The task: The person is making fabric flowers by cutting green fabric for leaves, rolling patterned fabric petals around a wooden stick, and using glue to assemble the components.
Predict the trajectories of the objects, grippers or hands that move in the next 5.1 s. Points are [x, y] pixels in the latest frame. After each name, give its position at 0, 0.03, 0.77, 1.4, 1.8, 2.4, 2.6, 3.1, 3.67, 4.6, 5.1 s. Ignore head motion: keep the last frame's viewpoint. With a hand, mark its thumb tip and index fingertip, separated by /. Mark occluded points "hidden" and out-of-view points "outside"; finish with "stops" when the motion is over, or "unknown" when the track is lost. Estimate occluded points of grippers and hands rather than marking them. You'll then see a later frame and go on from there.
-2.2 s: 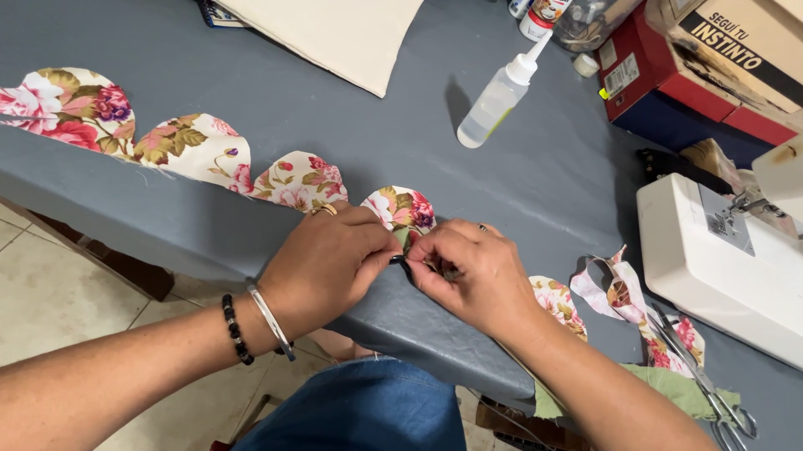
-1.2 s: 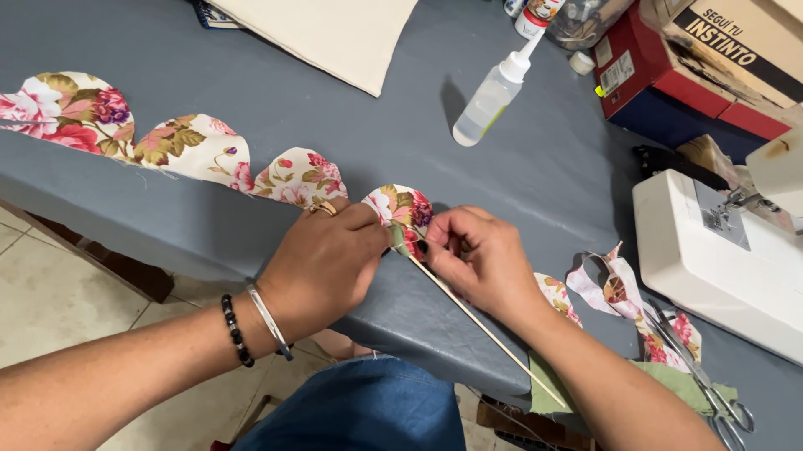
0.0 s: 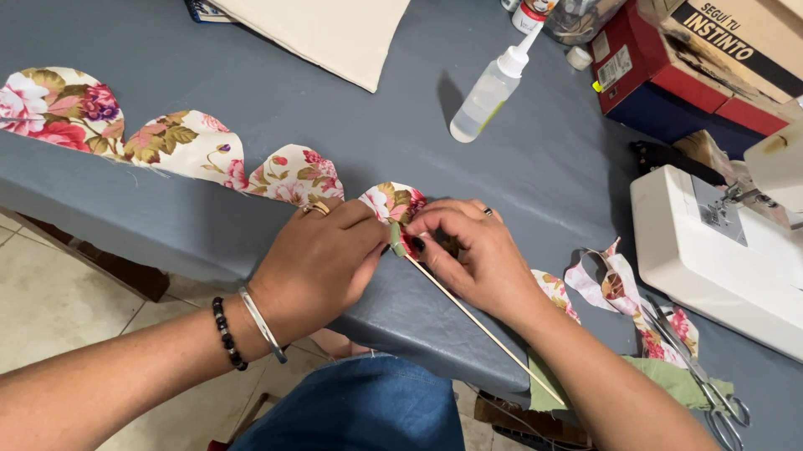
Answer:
wooden stick with green fabric tip: [474, 318] [474, 318] [474, 323] [387, 291] [337, 273] [335, 272] [338, 270] [341, 267] [334, 265] [339, 278] [334, 286]
left hand: [379, 247]/[380, 246] [379, 246]/[380, 245] [379, 251]/[381, 246] [432, 205]/[417, 206] [439, 205]/[426, 212] [436, 214]/[420, 222] [432, 209]/[422, 218] [436, 213]/[434, 217] [435, 207]/[436, 209] [426, 210]/[424, 214] [431, 218]/[425, 215]
right hand: [418, 244]/[414, 237] [416, 247]/[414, 240] [409, 248]/[418, 252] [436, 237]/[430, 239] [452, 237]/[465, 237] [450, 235]/[456, 235] [452, 229]/[454, 226] [463, 210]/[464, 209] [463, 205]/[459, 193] [444, 218]/[452, 218] [449, 219]/[459, 220]

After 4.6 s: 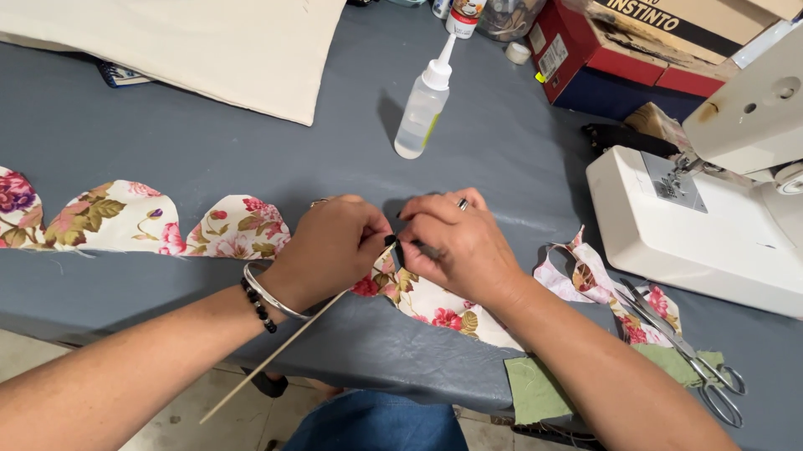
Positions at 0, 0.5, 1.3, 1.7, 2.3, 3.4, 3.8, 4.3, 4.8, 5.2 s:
wooden stick with green fabric tip: [302, 327] [298, 337] [315, 335] [315, 337] [319, 336] [337, 347] [337, 348] [337, 347] stops
left hand: [382, 239]/[382, 243] [388, 247]/[382, 245] [391, 237]/[384, 251] [387, 237]/[382, 249] [392, 242]/[385, 253] [397, 241]/[388, 248] [401, 243]/[392, 249] [397, 241]/[390, 249] stops
right hand: [400, 245]/[408, 244] [405, 246]/[416, 245] [415, 245]/[418, 239] [411, 248]/[413, 240] [412, 245]/[413, 242] [412, 257]/[418, 250] [413, 249]/[418, 249] [427, 252]/[427, 244] [413, 253]/[416, 248] [417, 250]/[422, 249]

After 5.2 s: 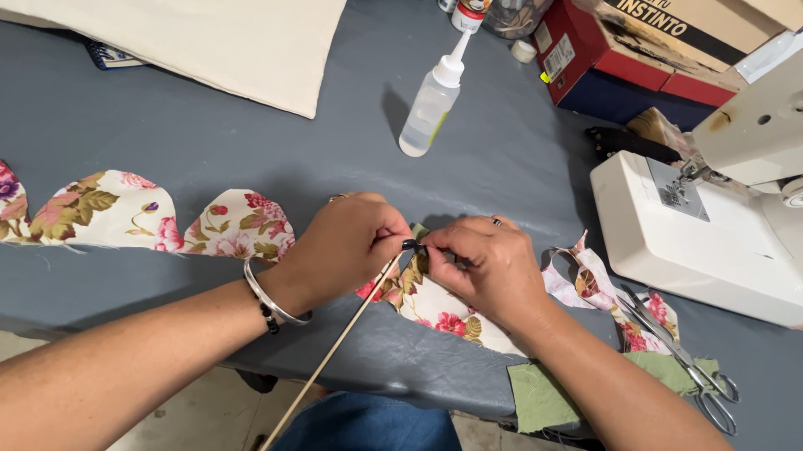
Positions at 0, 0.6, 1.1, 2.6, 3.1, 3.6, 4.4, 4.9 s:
wooden stick with green fabric tip: [336, 343] [338, 339] [338, 339] [328, 308] [439, 187] [489, 209] [461, 202] [459, 202]
metal scissors: [678, 351] [678, 351] [678, 351] [678, 351] [662, 328] [658, 330] [665, 344] [711, 357]
left hand: [400, 239]/[386, 253] [399, 232]/[387, 241] [392, 232]/[384, 241] [390, 263]/[374, 256] [429, 193]/[443, 186] [523, 143]/[535, 111] [483, 128]/[500, 107] [485, 124]/[489, 108]
right hand: [425, 250]/[429, 249] [431, 251]/[437, 254] [431, 259]/[437, 262] [453, 231]/[441, 205] [665, 341]/[650, 313] [687, 366]/[662, 330] [696, 378]/[687, 360] unknown

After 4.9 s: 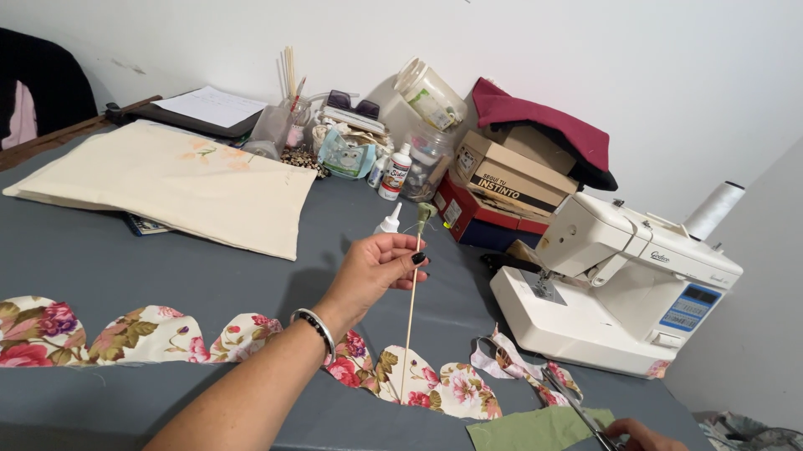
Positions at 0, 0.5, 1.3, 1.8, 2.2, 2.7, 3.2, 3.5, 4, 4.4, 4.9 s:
wooden stick with green fabric tip: [413, 302] [417, 304] [424, 331] [431, 333] [433, 333] [431, 333] [422, 325] [423, 329] [417, 318] [420, 322] [421, 325]
metal scissors: [608, 411] [642, 407] [440, 267] [439, 264] [440, 266] [438, 266] [446, 269] [446, 268] [460, 261] [456, 265] [454, 266]
left hand: [422, 253]/[421, 245] [425, 256]/[422, 246] [434, 278]/[428, 269] [437, 281]/[430, 273] [436, 279]/[429, 273] [433, 277]/[427, 271] [428, 271]/[419, 263] [428, 274]/[420, 262] [425, 268]/[416, 256] [428, 271]/[419, 260] [429, 272]/[421, 262]

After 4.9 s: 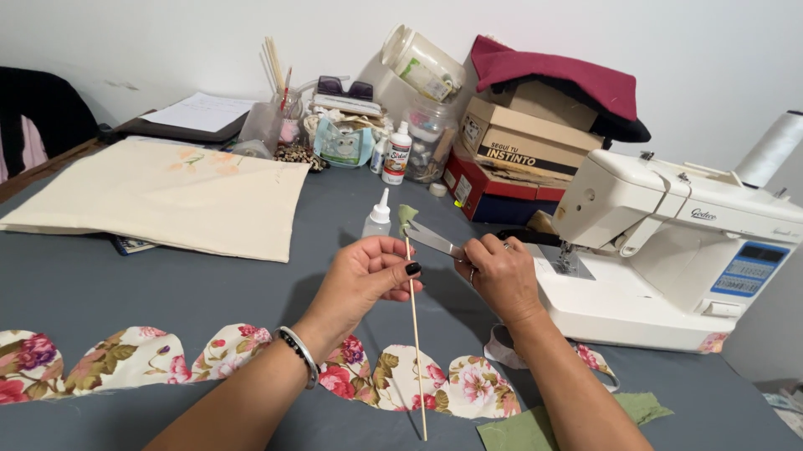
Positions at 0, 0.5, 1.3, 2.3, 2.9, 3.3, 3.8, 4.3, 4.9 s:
wooden stick with green fabric tip: [415, 323] [416, 324] [416, 322] [404, 300] [282, 302] [269, 301] [268, 310] stops
scalloped floral fabric petal strip: [251, 350] [251, 350] [251, 350] [251, 350] [251, 350] [251, 350] [251, 350] [267, 363] [264, 366]
metal scissors: [455, 252] [456, 251] [456, 253] [448, 286] [429, 281] [429, 280] [433, 282] [448, 291] [448, 291]
left hand: [417, 264]/[411, 253] [418, 265]/[413, 252] [417, 263]/[410, 252] [403, 249]/[408, 235] [322, 297]/[349, 290] [311, 306]/[312, 317] [300, 302]/[297, 314] [100, 375]/[98, 352] outside
right hand: [462, 250]/[473, 261] [461, 250]/[472, 261] [460, 254]/[470, 262] [468, 309]/[467, 293] [443, 294]/[437, 288] [432, 304]/[429, 297] [424, 309]/[421, 305] [411, 364]/[416, 358] [424, 364]/[421, 361]

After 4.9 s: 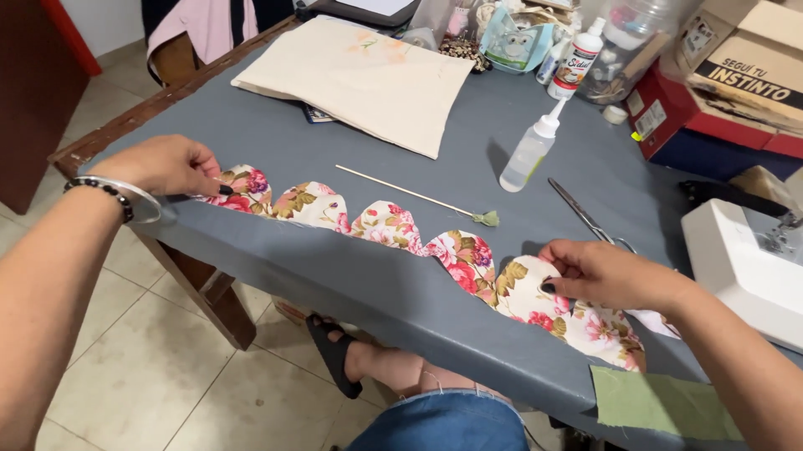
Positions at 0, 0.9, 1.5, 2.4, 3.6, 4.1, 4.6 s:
wooden stick with green fabric tip: [415, 194] [415, 194] [427, 182] [474, 280] [642, 59] [338, 103] [199, 122]
scalloped floral fabric petal strip: [408, 238] [355, 199] [386, 196] [400, 202] [452, 223] [488, 270] [436, 213]
left hand: [220, 191]/[213, 186] [331, 161]/[343, 138] [460, 194]/[460, 197] [520, 309]/[514, 243] [585, 116]/[574, 107] unknown
right hand: [550, 287]/[547, 283] [495, 247]/[488, 234] [529, 277]/[534, 271] [505, 258]/[524, 265] [459, 242]/[459, 188] [482, 334]/[421, 276] [612, 325]/[593, 310]

